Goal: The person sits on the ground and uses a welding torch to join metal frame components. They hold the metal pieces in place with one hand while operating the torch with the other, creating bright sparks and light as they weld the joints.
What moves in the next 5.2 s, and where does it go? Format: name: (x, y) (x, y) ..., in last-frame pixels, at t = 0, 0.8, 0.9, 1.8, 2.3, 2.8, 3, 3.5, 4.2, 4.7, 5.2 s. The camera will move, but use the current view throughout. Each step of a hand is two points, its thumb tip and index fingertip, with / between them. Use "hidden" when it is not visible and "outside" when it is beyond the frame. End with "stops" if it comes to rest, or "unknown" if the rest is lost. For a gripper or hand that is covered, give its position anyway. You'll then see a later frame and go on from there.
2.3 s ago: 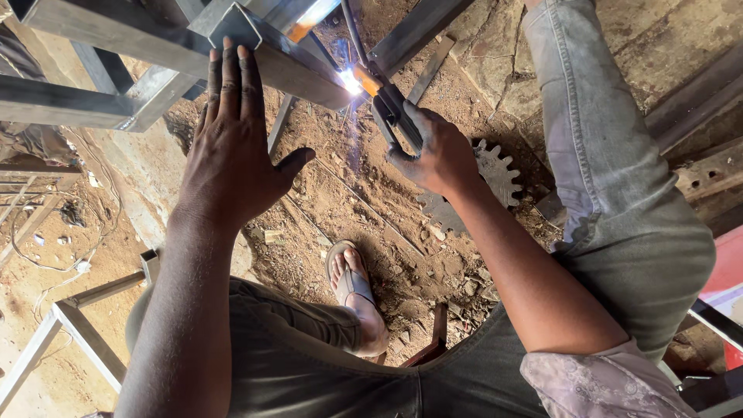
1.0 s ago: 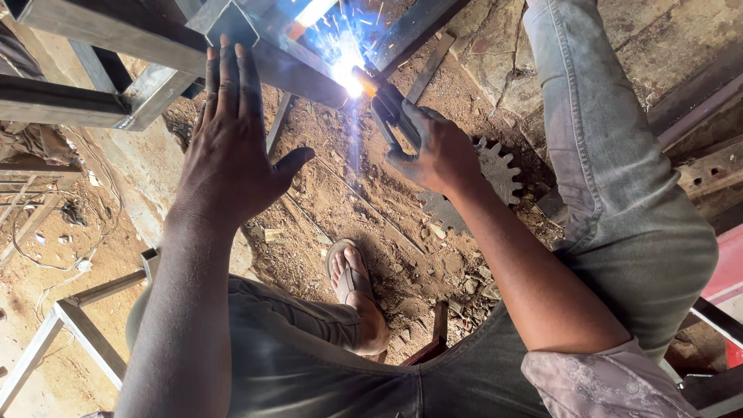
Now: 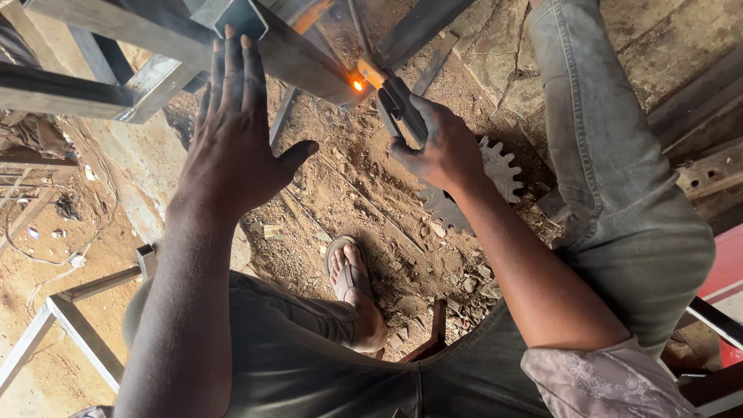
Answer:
black and orange welding electrode holder: (394, 98) (402, 168) (385, 160) (359, 127) (359, 130) (366, 126) (358, 132) (355, 129) (367, 120) (361, 124) (367, 122)
left hand: (317, 151)/(245, 37) (421, 253)/(416, 234) (428, 260)/(424, 238) (452, 301)/(462, 235) (448, 332)/(468, 243) (463, 323)/(488, 246) (462, 320)/(491, 253) (453, 324)/(481, 253) (468, 320)/(492, 241) (463, 327)/(489, 248) (462, 324)/(490, 246)
right hand: (391, 144)/(418, 91) (419, 196)/(431, 169) (399, 187)/(406, 162) (379, 155)/(376, 124) (374, 154)/(372, 124) (383, 153)/(388, 123) (371, 158)/(371, 128) (373, 156)/(370, 124) (384, 147)/(379, 118) (377, 152)/(375, 124) (382, 152)/(385, 121)

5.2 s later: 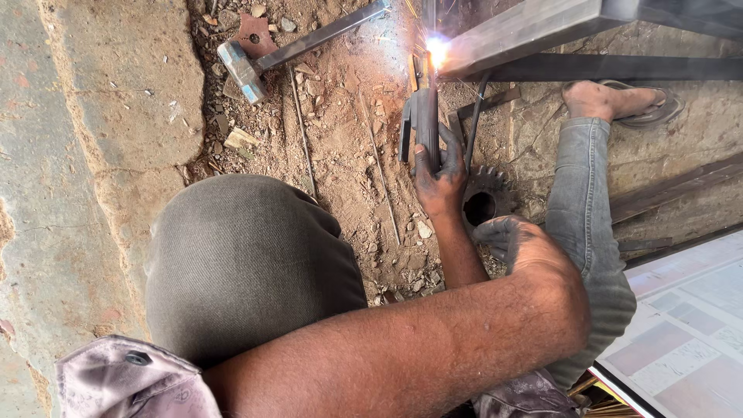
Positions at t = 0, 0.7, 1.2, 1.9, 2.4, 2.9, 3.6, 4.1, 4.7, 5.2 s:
left hand: (525, 347)/(536, 299) (521, 343)/(534, 296) (529, 347)/(535, 298) (530, 343)/(537, 297) (518, 347)/(532, 297) (529, 338)/(535, 296) (529, 333)/(531, 293) (518, 344)/(533, 290) (526, 335)/(533, 293) (515, 319)/(519, 283)

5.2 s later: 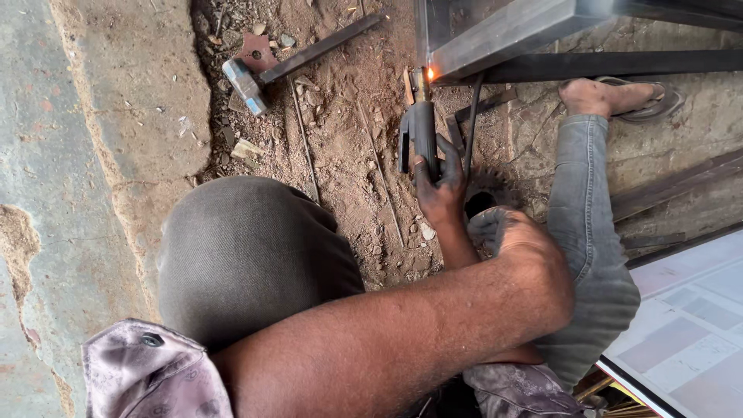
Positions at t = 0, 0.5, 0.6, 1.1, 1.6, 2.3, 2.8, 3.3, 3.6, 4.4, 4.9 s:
black and orange welding electrode holder: (421, 123) (425, 120) (427, 121) (438, 137) (491, 154) (420, 149) (404, 119) (408, 114) (410, 115) stops
left hand: (519, 319)/(523, 284) (527, 296)/(520, 273) (525, 287)/(519, 265) (481, 254)/(477, 234) (414, 251)/(412, 243) (429, 140)/(409, 152) (421, 131)/(382, 100) (423, 125)/(388, 94) (423, 128)/(389, 96) (424, 129)/(387, 100) (422, 135)/(389, 108)
right hand: (417, 155)/(436, 135) (422, 153)/(439, 133) (423, 153)/(439, 132) (441, 178)/(461, 152) (499, 185)/(516, 155) (442, 201)/(451, 174) (454, 228)/(460, 214) (438, 220)/(443, 210) stops

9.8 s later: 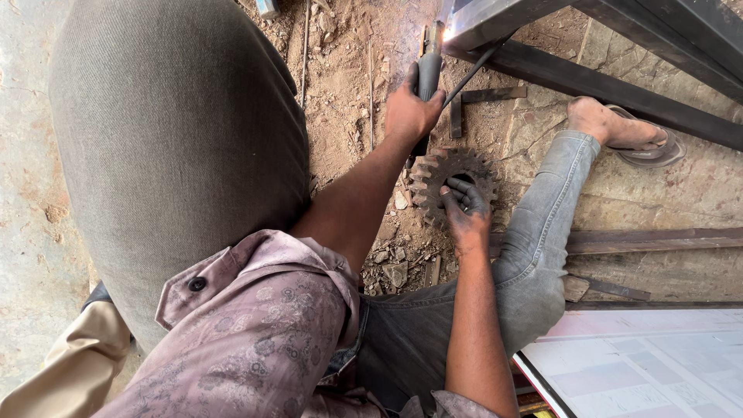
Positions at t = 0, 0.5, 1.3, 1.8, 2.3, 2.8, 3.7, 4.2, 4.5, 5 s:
black and orange welding electrode holder: (428, 81) (427, 72) (429, 71) (426, 77) (426, 78) (422, 73) (426, 76) (425, 78) (426, 79) (418, 70)

